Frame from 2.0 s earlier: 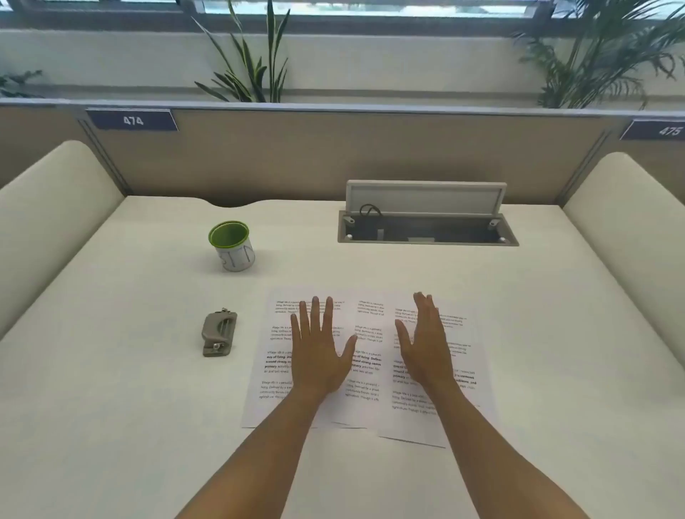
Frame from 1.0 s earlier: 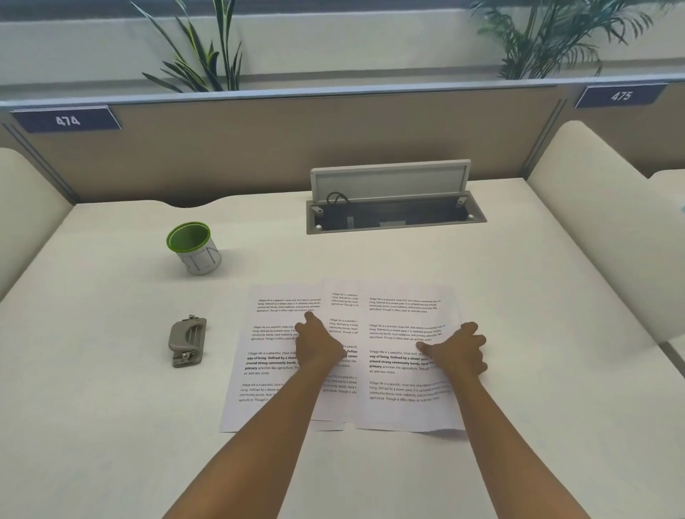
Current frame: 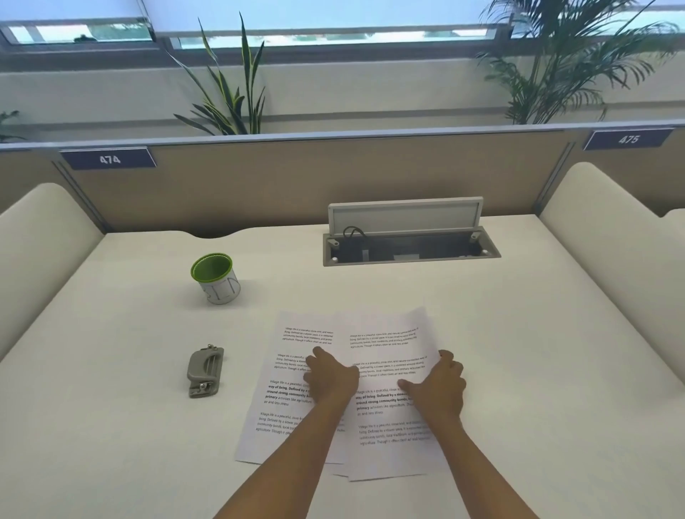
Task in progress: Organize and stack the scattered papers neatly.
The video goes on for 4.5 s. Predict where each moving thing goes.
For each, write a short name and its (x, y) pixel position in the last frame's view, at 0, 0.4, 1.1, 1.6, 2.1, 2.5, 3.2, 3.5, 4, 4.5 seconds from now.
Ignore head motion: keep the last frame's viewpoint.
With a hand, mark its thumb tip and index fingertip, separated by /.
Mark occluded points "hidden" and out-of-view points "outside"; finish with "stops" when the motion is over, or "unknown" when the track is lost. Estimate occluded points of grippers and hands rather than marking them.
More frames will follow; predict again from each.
stack of printed paper sheets: (375, 394) (375, 394) (377, 369) (331, 387) (322, 388) (321, 386) (326, 365) (326, 345) (330, 298) (334, 312)
left hand: (349, 369)/(325, 356) (347, 385)/(329, 358) (283, 378)/(260, 364) (289, 371)/(258, 373) (297, 398)/(268, 373) (299, 400)/(268, 375) (287, 353)/(267, 357) (297, 338)/(298, 331) (300, 303)/(306, 303) (305, 309)/(303, 303)
right hand: (399, 384)/(441, 358) (394, 384)/(437, 371) (423, 361)/(423, 359) (365, 363)/(378, 370) (346, 372)/(363, 357) (343, 367)/(370, 353) (356, 357)/(353, 344) (357, 346)/(355, 333) (361, 311)/(360, 310) (367, 308)/(364, 302)

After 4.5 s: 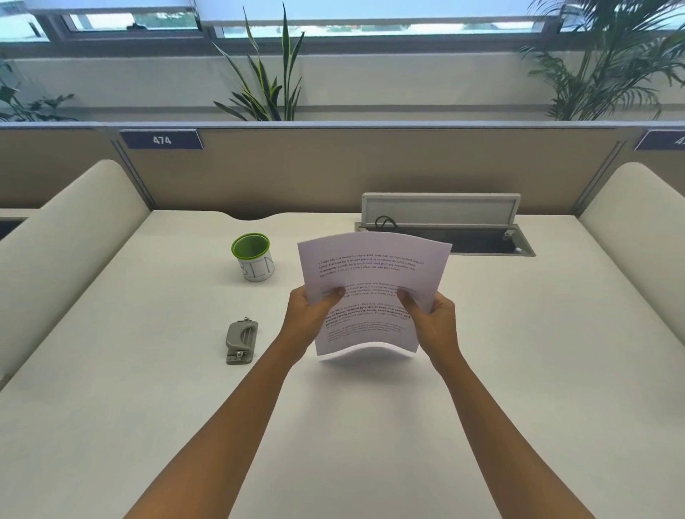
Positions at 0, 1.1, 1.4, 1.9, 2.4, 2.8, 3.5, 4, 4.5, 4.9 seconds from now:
stack of printed paper sheets: (372, 291) (351, 266) (363, 275) (384, 317) (383, 302) (381, 304) (382, 322) (369, 294) (380, 294) (384, 315)
left hand: (342, 287)/(340, 282) (339, 295)/(332, 282) (353, 300)/(348, 288) (293, 282)/(319, 296) (330, 302)/(331, 296) (327, 305)/(328, 297) (330, 327)/(330, 317) (328, 313)/(323, 305) (358, 325)/(357, 319) (326, 302)/(341, 318)
right hand: (402, 291)/(399, 286) (414, 319)/(417, 313) (402, 313)/(405, 301) (433, 329)/(431, 321) (433, 313)/(432, 308) (431, 316)/(431, 311) (429, 341)/(427, 335) (435, 333)/(435, 325) (410, 316)/(416, 302) (421, 324)/(420, 305)

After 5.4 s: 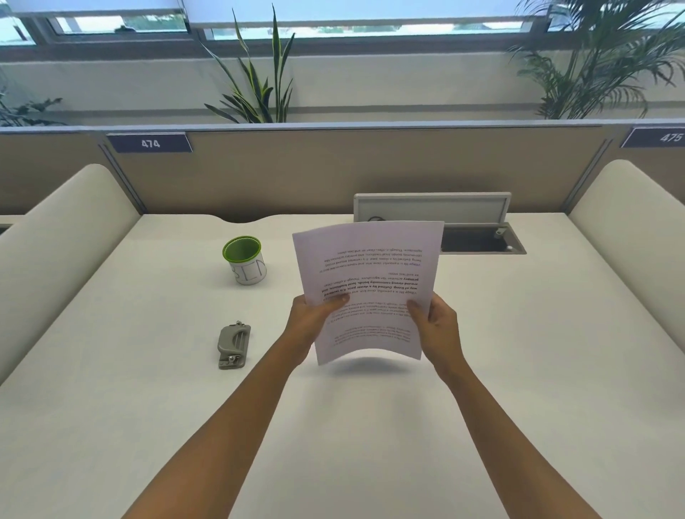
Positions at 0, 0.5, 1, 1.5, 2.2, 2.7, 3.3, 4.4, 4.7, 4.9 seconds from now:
stack of printed paper sheets: (369, 289) (366, 301) (370, 299) (336, 268) (359, 333) (365, 339) (371, 310) (360, 298) (359, 294) (362, 298)
left hand: (349, 299)/(344, 287) (345, 308)/(343, 296) (350, 304)/(347, 294) (328, 287)/(324, 275) (271, 295)/(312, 312) (320, 341)/(322, 333) (323, 316)/(322, 305) (321, 317)/(318, 303) (333, 321)/(326, 309) (343, 328)/(337, 317)
right hand: (410, 300)/(403, 289) (405, 310)/(399, 302) (405, 316)/(399, 308) (397, 308)/(399, 296) (412, 337)/(408, 324) (416, 334)/(413, 327) (428, 306)/(426, 297) (432, 311)/(439, 303) (405, 312)/(409, 306) (395, 312)/(396, 302)

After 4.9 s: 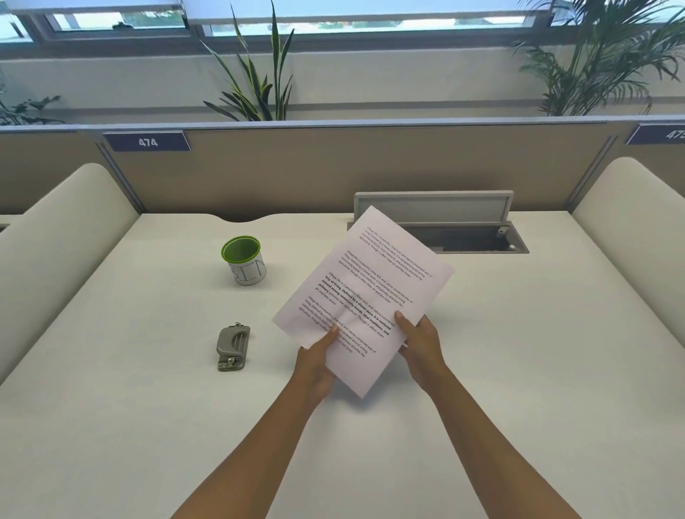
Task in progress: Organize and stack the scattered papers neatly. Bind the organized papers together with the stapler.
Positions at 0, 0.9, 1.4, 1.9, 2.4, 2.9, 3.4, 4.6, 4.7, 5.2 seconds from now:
stack of printed paper sheets: (363, 300) (335, 342) (297, 354) (288, 358) (280, 356) (279, 350) stops
gray metal hole punch (stapler): (232, 347) (228, 341) (222, 341) (220, 339) stops
left hand: (343, 329)/(337, 318) (235, 327)/(232, 322) (223, 335)/(218, 334) (221, 340)/(224, 341) (222, 342)/(224, 343) (222, 342)/(223, 345) (222, 340)/(221, 351) (228, 342)/(224, 348) stops
right hand: (396, 313)/(397, 303) (365, 336)/(363, 326) (329, 340)/(324, 331) (320, 341)/(317, 333) (316, 339)/(312, 330) (315, 334)/(313, 325) (314, 332)/(313, 324) (319, 331)/(327, 338) stops

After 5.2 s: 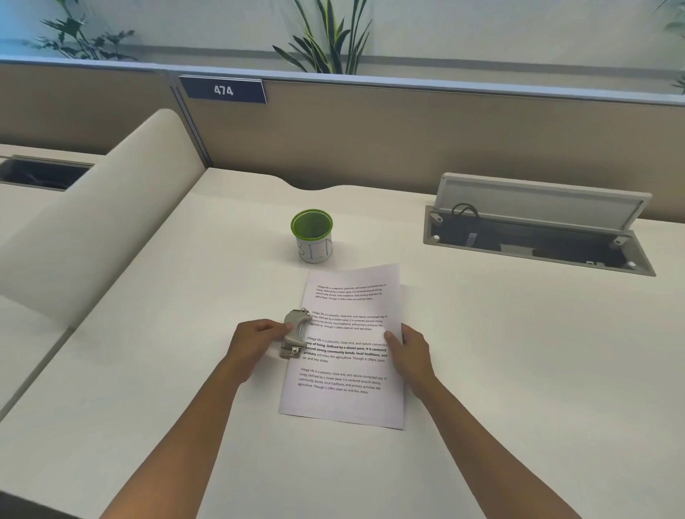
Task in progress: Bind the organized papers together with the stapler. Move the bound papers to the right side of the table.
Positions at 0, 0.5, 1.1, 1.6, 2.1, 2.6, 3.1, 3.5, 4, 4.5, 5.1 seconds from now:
stack of printed paper sheets: (345, 345) (348, 349) (351, 349) (351, 348) (352, 348) (350, 350) (371, 347) (407, 342) (451, 305) (448, 317) (445, 309)
left hand: (292, 327)/(289, 335) (306, 304)/(294, 291) (315, 311)/(312, 283) (309, 313)/(308, 284) (308, 314)/(308, 285) (318, 313)/(315, 288) (277, 311)/(275, 303) (352, 292)/(326, 278) (426, 301)/(427, 291) (422, 316)/(421, 301) (417, 327)/(415, 311)
right hand: (390, 333)/(397, 347) (388, 326)/(400, 345) (388, 326)/(392, 345) (389, 327)/(391, 345) (389, 327)/(384, 334) (387, 335)/(386, 329) (411, 333)/(407, 326) (447, 333)/(441, 321) (496, 319)/(489, 318) (488, 330)/(481, 323) (481, 337)/(470, 330)

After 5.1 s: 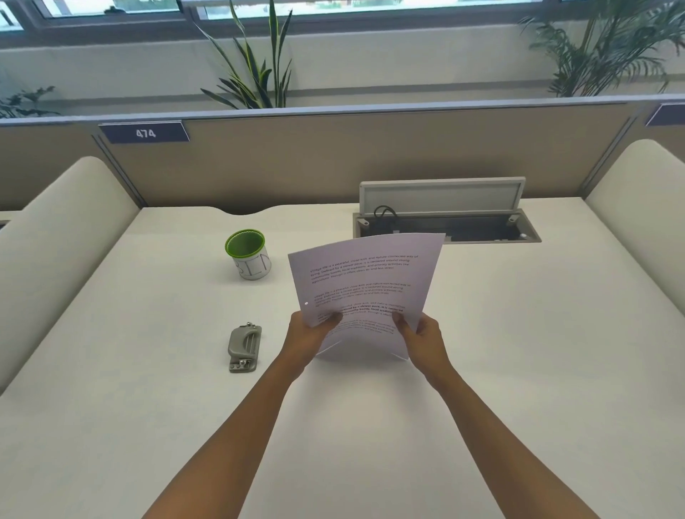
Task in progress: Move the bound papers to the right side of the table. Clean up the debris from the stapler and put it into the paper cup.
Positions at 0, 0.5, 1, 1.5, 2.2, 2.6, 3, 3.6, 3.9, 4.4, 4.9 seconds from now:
stack of printed paper sheets: (365, 294) (396, 315) (454, 305) (505, 299) (532, 294) stops
left hand: (341, 314)/(338, 300) (378, 334)/(377, 320) (432, 314)/(425, 299) (498, 339)/(477, 297) (516, 343)/(501, 296) (515, 345)/(502, 298) (506, 339)/(492, 293) (409, 329)/(403, 294) (358, 333)/(353, 301) (263, 334)/(255, 317) (249, 336)/(233, 340)
right hand: (396, 311)/(389, 309) (444, 323)/(433, 317) (506, 314)/(501, 307) (559, 305)/(559, 293) (520, 300)/(545, 286) (522, 301)/(547, 288) (522, 296)/(546, 285) (444, 305)/(457, 288) (389, 320)/(399, 299) (326, 341)/(341, 312) (304, 359)/(325, 322)

